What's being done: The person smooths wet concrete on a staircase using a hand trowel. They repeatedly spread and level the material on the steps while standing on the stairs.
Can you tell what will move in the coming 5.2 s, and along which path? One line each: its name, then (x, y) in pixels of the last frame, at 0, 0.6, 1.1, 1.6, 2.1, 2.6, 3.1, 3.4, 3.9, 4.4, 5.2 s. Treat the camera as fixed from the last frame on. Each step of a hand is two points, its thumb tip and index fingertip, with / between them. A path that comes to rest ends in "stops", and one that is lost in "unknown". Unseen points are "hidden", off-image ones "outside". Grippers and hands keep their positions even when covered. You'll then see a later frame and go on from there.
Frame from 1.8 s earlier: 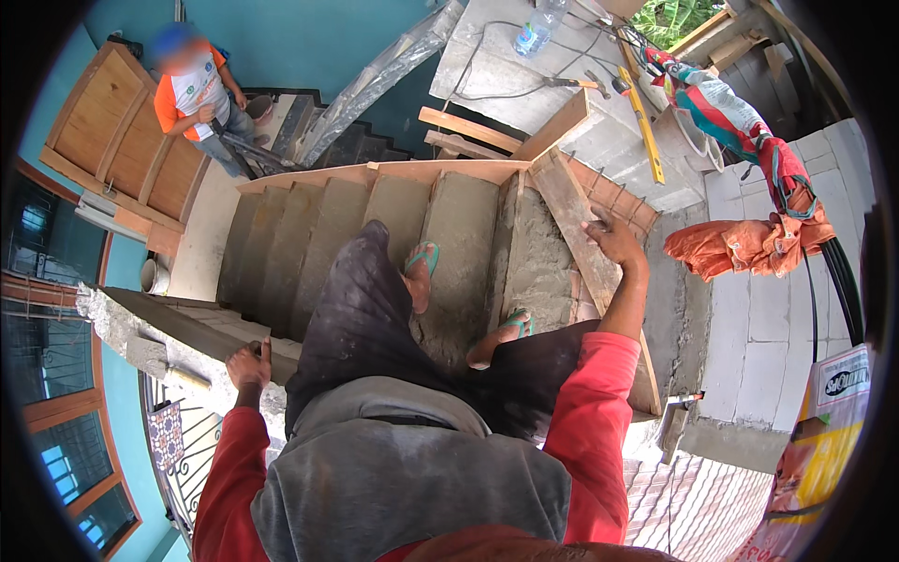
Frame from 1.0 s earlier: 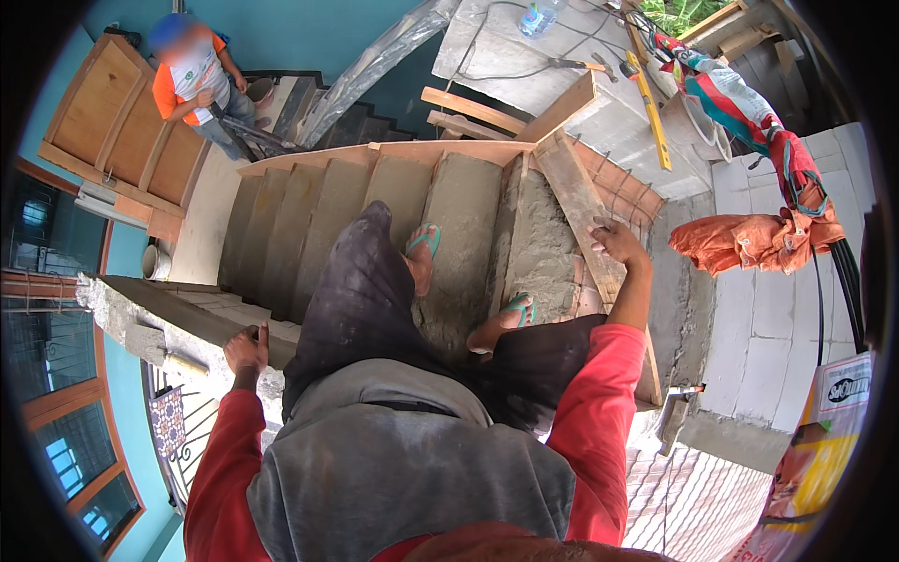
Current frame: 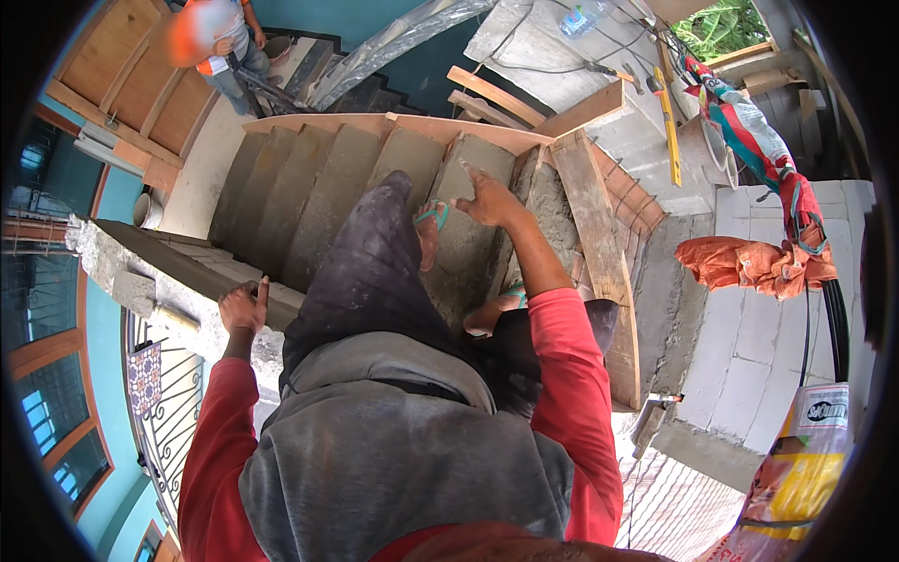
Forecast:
left hand: (265, 279)/(256, 293) (266, 279)/(257, 290) (267, 278)/(259, 289) (268, 280)/(258, 289) (262, 281)/(253, 290) (265, 280)/(255, 292) (266, 278)/(256, 286) (265, 281)/(255, 290) (264, 282)/(255, 291) (260, 287)/(245, 296) (243, 289)/(233, 294)
right hand: (454, 204)/(466, 161) (415, 163)/(431, 126) (446, 44)/(470, 2) (655, 82)/(624, 41) (799, 411)/(819, 271) (685, 367)/(691, 244) (589, 271)/(589, 173) (531, 232)/(548, 138) (412, 156)/(452, 94) outside/(615, 54) (275, 515)/(179, 339)

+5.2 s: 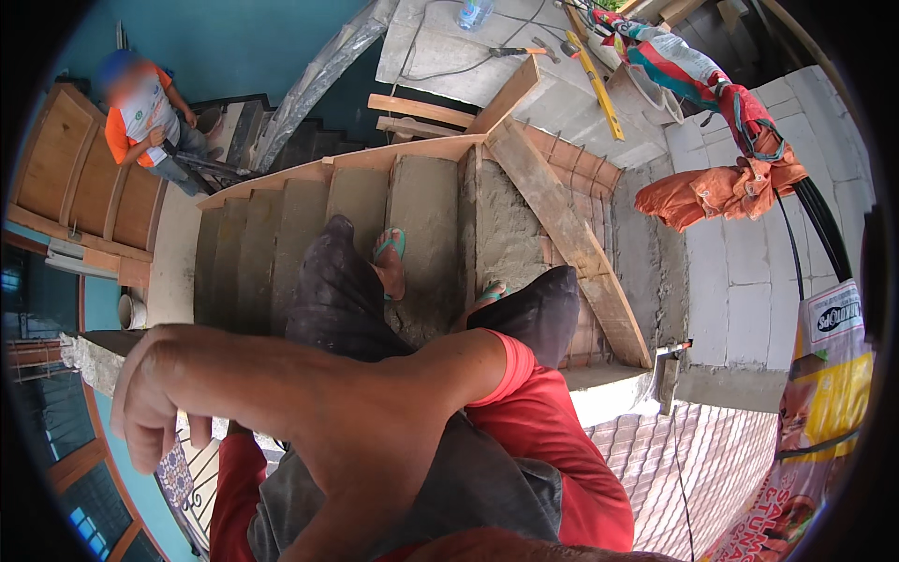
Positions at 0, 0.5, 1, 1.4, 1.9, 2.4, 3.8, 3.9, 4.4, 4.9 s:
left hand: (232, 365)/(225, 372) (255, 355)/(246, 363) (250, 353)/(246, 364) (250, 350)/(245, 360) (251, 350)/(246, 359) (251, 353)/(244, 361) (251, 356)/(246, 368) (250, 361)/(245, 373) (247, 357)/(239, 367) (247, 356)/(240, 367)
right hand: (236, 543)/(140, 424) (368, 545)/(197, 408) (310, 255)/(332, 135) (324, 196)/(346, 106) (329, 211)/(336, 123) (421, 260)/(416, 214) (475, 241)/(483, 195) (478, 251)/(484, 208) (488, 255)/(496, 217) (483, 254)/(490, 214)

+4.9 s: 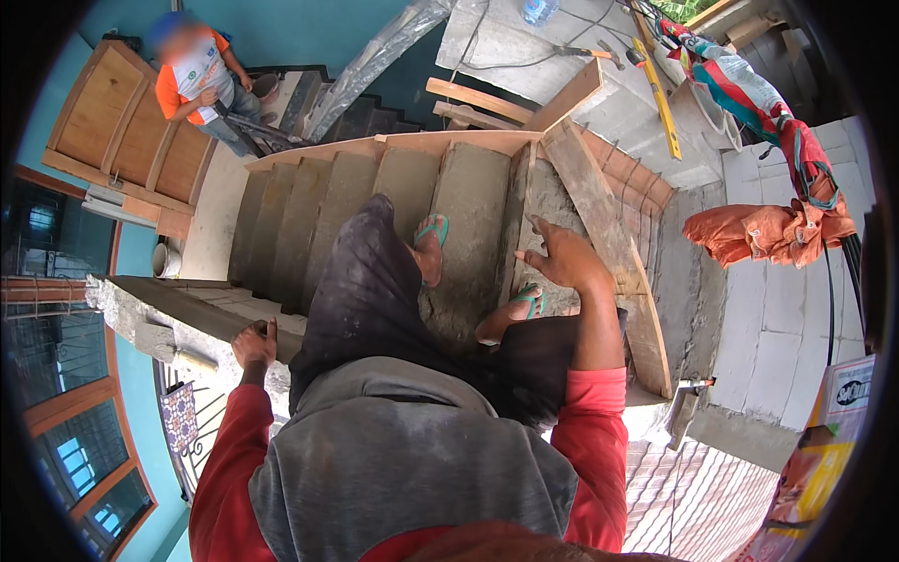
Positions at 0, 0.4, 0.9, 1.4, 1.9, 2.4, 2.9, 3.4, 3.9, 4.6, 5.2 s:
right hand: (522, 255)/(534, 215) (520, 255)/(532, 214) (517, 254)/(527, 216) (510, 252)/(521, 213) (507, 251)/(518, 213) (509, 250)/(520, 212) (511, 243)/(523, 202) (459, 201)/(478, 135) (398, 171)/(411, 100) (484, 264)/(495, 234) (479, 277)/(485, 246)

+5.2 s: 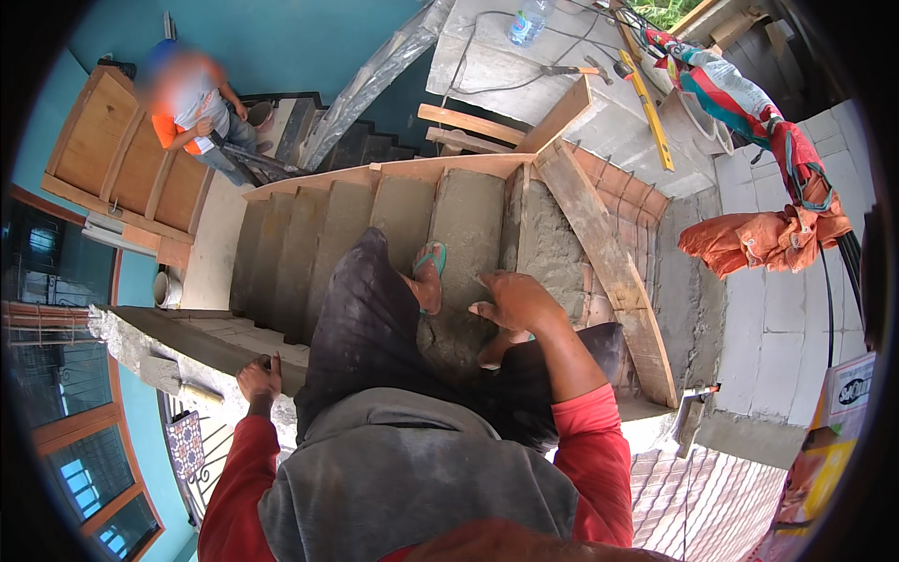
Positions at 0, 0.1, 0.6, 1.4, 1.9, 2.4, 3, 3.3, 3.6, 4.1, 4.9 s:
right hand: (477, 309)/(483, 277) (475, 311)/(480, 279) (471, 312)/(476, 279) (392, 112)/(430, 18) (421, 214)/(413, 182) (439, 272)/(440, 250) (527, 271)/(532, 243) (549, 277)/(552, 246) (549, 275)/(553, 246) (511, 280)/(515, 249) (511, 274)/(511, 246)

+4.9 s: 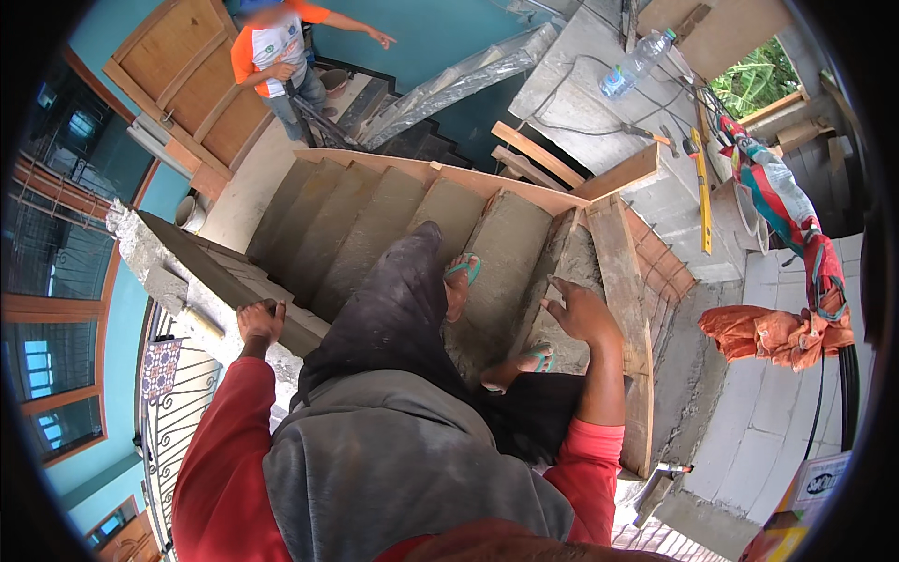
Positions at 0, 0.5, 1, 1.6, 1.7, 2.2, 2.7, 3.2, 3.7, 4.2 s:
right hand: (547, 303)/(553, 278) (548, 305)/(555, 278) (595, 414)/(627, 340) (634, 561)/outside outside (634, 561)/outside (631, 558)/(695, 560) (638, 560)/outside (629, 556)/outside outside

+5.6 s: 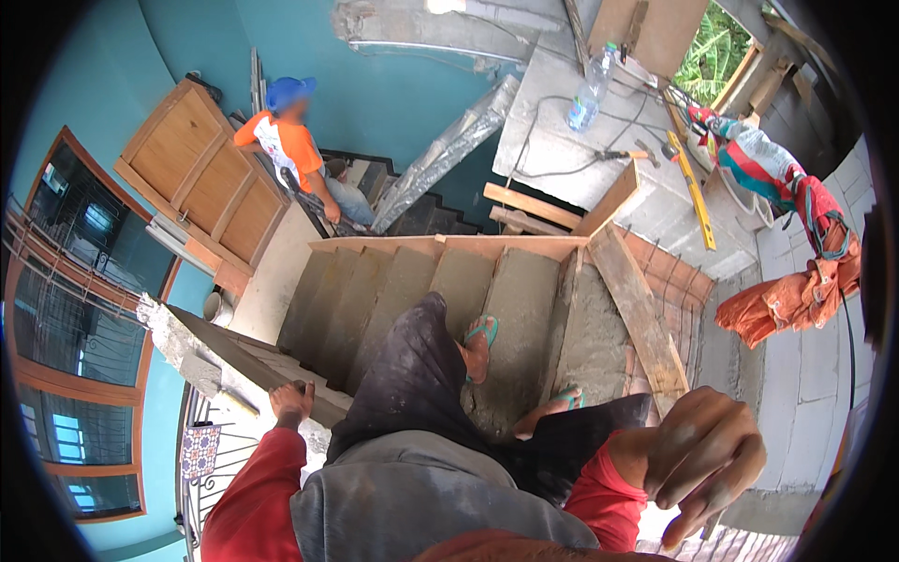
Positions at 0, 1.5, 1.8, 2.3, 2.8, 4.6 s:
left hand: (311, 384)/(302, 389) (407, 345)/(375, 334) (422, 353)/(389, 321) (386, 356)/(392, 334) (327, 394)/(317, 395) (314, 390)/(306, 396)
right hand: (673, 532)/(705, 506) (613, 319)/(625, 308) (609, 319)/(622, 307) (632, 326)/(640, 314) (633, 324)/(639, 311) (619, 340)/(630, 329)

